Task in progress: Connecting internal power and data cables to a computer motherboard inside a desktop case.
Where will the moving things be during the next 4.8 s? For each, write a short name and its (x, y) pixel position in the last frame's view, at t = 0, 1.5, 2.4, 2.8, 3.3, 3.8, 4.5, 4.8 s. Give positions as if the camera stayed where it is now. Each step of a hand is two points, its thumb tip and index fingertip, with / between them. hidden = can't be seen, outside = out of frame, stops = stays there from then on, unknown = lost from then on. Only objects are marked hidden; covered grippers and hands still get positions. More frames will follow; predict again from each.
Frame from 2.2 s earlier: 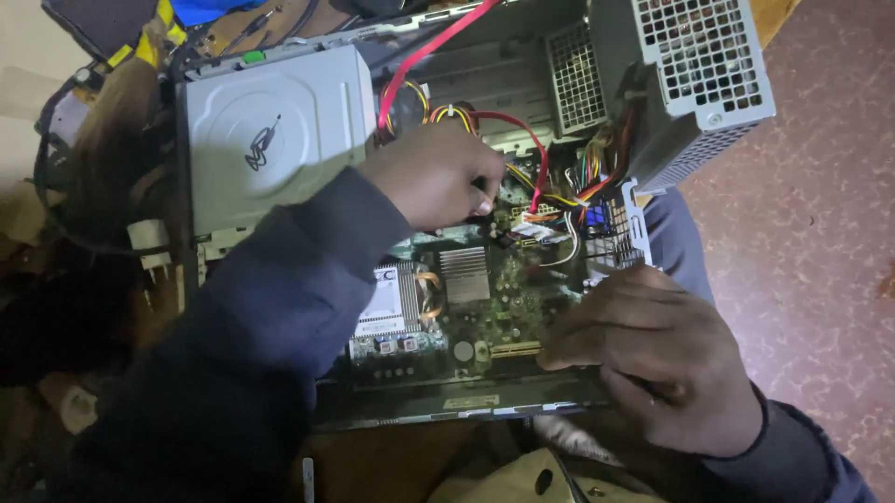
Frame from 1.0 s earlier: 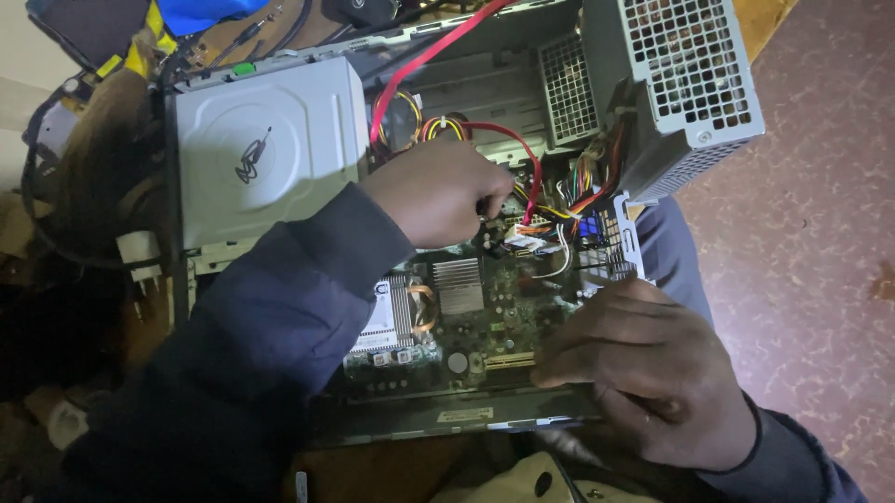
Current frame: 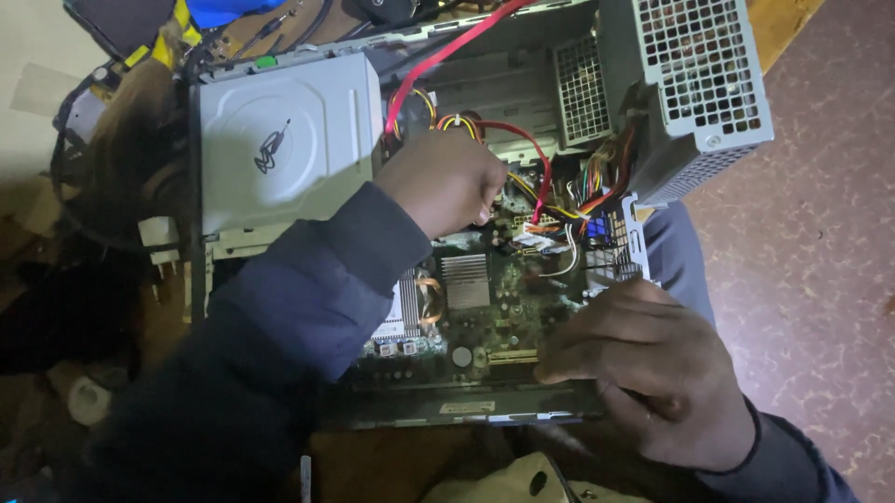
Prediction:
short red SATA data cable: (538, 149) (538, 149) hidden hidden (507, 124) (511, 130) (508, 129) (526, 196)
yellow, red and black power cable bundle: (478, 140) (486, 134) (485, 119) (472, 113) stops
left hand: (476, 199)/(477, 214) (478, 207)/(507, 212) (556, 204)/(577, 181) (545, 203)/(552, 189) (556, 228)/(548, 216) (532, 208)/(531, 204) (529, 206)/(524, 204) (543, 222)/(527, 197)
right hand: (587, 376)/(548, 382) (603, 391)/(554, 377) (615, 383)/(564, 372) (611, 384)/(569, 382) (633, 389)/(574, 388) (639, 399)/(575, 394) (629, 399)/(576, 397) (616, 387)/(567, 386)

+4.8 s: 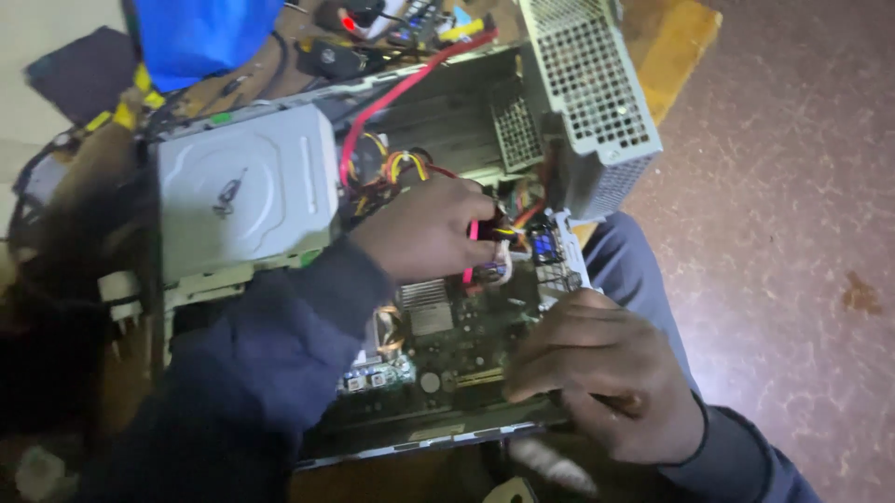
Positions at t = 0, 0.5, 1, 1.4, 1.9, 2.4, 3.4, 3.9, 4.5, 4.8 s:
short red SATA data cable: (473, 231) (454, 216) (438, 218) (422, 214) (421, 223) (398, 276) stops
yellow, red and black power cable bundle: (417, 165) (427, 170) (414, 162) (423, 162) (429, 164) (339, 148) (335, 153) (336, 157) stops
left hand: (492, 253)/(476, 232) (394, 187)/(402, 154) (392, 162)/(393, 158) (401, 166)/(414, 152) (387, 148)/(411, 135) (308, 111)/(337, 100) (315, 117)/(350, 107) (317, 122)/(350, 111) (319, 122)/(350, 116) (325, 122)/(352, 115)
right hand: (562, 394)/(517, 398) (557, 397)/(510, 402) (566, 393)/(518, 394) (564, 381)/(520, 392) (563, 392)/(510, 376) (355, 203)/(354, 186) (369, 202)/(331, 182) (376, 200)/(354, 195) (372, 204)/(347, 193) (368, 199)/(353, 193)

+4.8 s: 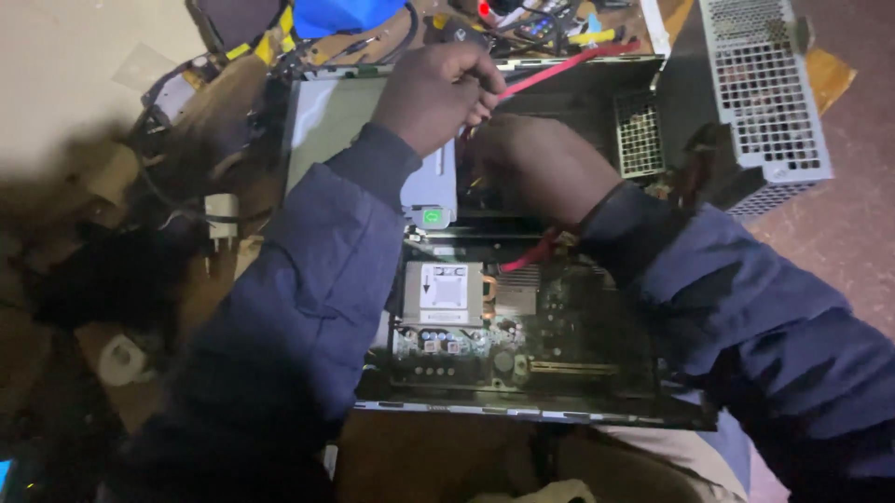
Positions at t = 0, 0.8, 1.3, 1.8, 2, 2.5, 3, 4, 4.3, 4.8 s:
yellow, red and black power cable bundle: (471, 133) (490, 132) (487, 132) (490, 130) (487, 130) (488, 128) (491, 130) (480, 176) stops
right hand: (493, 175)/(479, 167) (489, 199)/(484, 189) (490, 198)/(494, 193) (472, 192)/(484, 191) (465, 180)/(488, 197) (475, 188)/(481, 192) (484, 196)/(500, 196) (469, 168)/(468, 176) (469, 167)/(466, 177) (476, 180)/(466, 177)

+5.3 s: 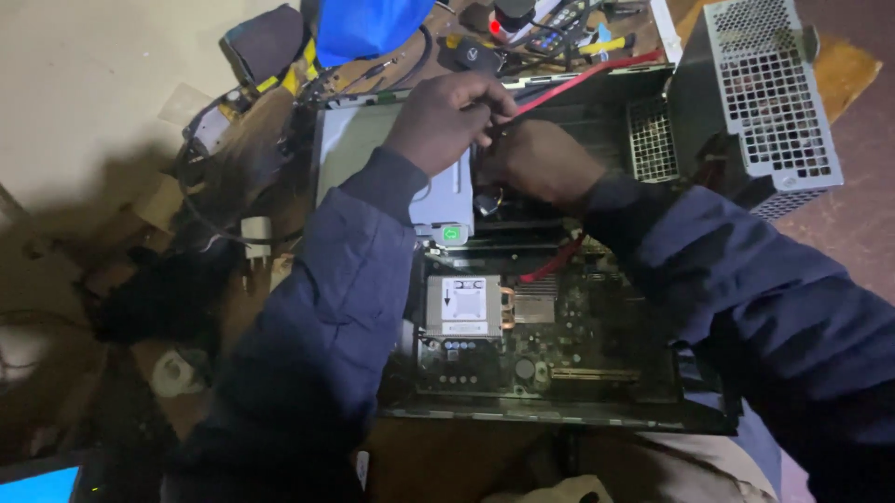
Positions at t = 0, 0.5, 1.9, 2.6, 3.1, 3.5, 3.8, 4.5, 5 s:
long red SATA data cable: (552, 92) (542, 86) (587, 116) stops
yellow, red and black power cable bundle: (495, 196) (513, 183) (593, 167) (584, 169) (586, 170) (581, 169) (580, 169) (573, 159) (576, 162)
left hand: (484, 115)/(511, 114) (483, 116)/(512, 114) (526, 201)/(550, 177) (512, 201)/(538, 192) (514, 194)/(541, 195) (506, 194)/(534, 196) (510, 195)/(530, 200) (506, 158)/(524, 148) (493, 121)/(512, 116)
right hand: (491, 181)/(491, 179) (531, 168)/(516, 160) (591, 365)/(568, 327) (598, 368)/(581, 341) (596, 367)/(586, 351) (592, 375)/(586, 352) (596, 375)/(585, 354) (585, 381)/(570, 343) (581, 388)/(577, 349)

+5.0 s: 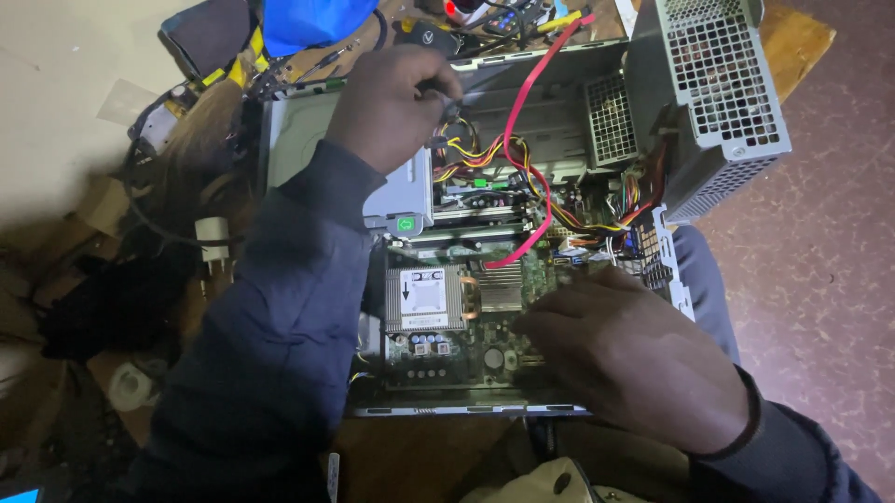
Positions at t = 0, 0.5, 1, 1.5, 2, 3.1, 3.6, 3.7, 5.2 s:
long red SATA data cable: (523, 95) (523, 95) (523, 95) (523, 95) (524, 84) (474, 18) (515, 110) (551, 131) (472, 200)
left hand: (432, 104)/(452, 97) (441, 116)/(461, 114) (425, 97)/(438, 92) (441, 105)/(460, 101) (468, 153)/(522, 120) (365, 45)/(379, 44) (426, 76)/(453, 81) (452, 86)/(479, 90) (417, 32)/(451, 24)
right hand: (535, 376)/(529, 336) (552, 360)/(531, 340) (546, 372)/(521, 336) (543, 374)/(522, 338) (548, 361)/(530, 341) (537, 375)/(520, 332) (557, 324)/(523, 256) (550, 334)/(515, 273) (563, 318)/(547, 306)

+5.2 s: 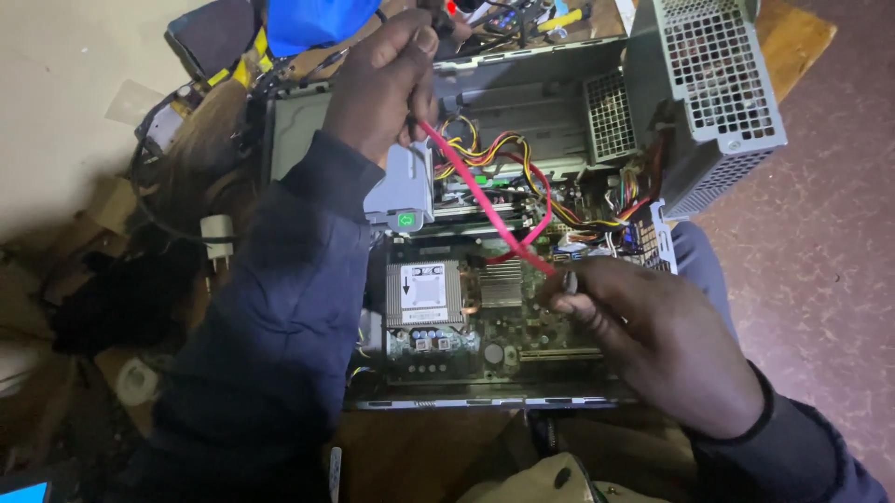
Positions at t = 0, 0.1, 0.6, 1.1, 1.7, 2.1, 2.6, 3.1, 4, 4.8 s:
long red SATA data cable: (478, 196) (476, 197) (507, 196) (546, 182) (544, 196) (561, 184) (539, 205) (548, 242) (552, 254) (544, 106)
left hand: (426, 35)/(459, 27) (434, 42)/(459, 30) (472, 105)/(497, 81) (488, 130)/(509, 101) (503, 151)/(522, 119) (484, 131)/(498, 119) (450, 105)/(455, 113) (418, 88)/(431, 88) (402, 86)/(408, 80) (407, 91)/(405, 83)
right hand: (569, 314)/(553, 303) (566, 311)/(551, 298) (567, 303)/(549, 295) (553, 316)/(553, 298) (551, 322)/(540, 301) (537, 202)/(529, 134) (464, 127)/(469, 105) (462, 165)/(463, 150) (458, 176)/(453, 172) (457, 159)/(441, 147)

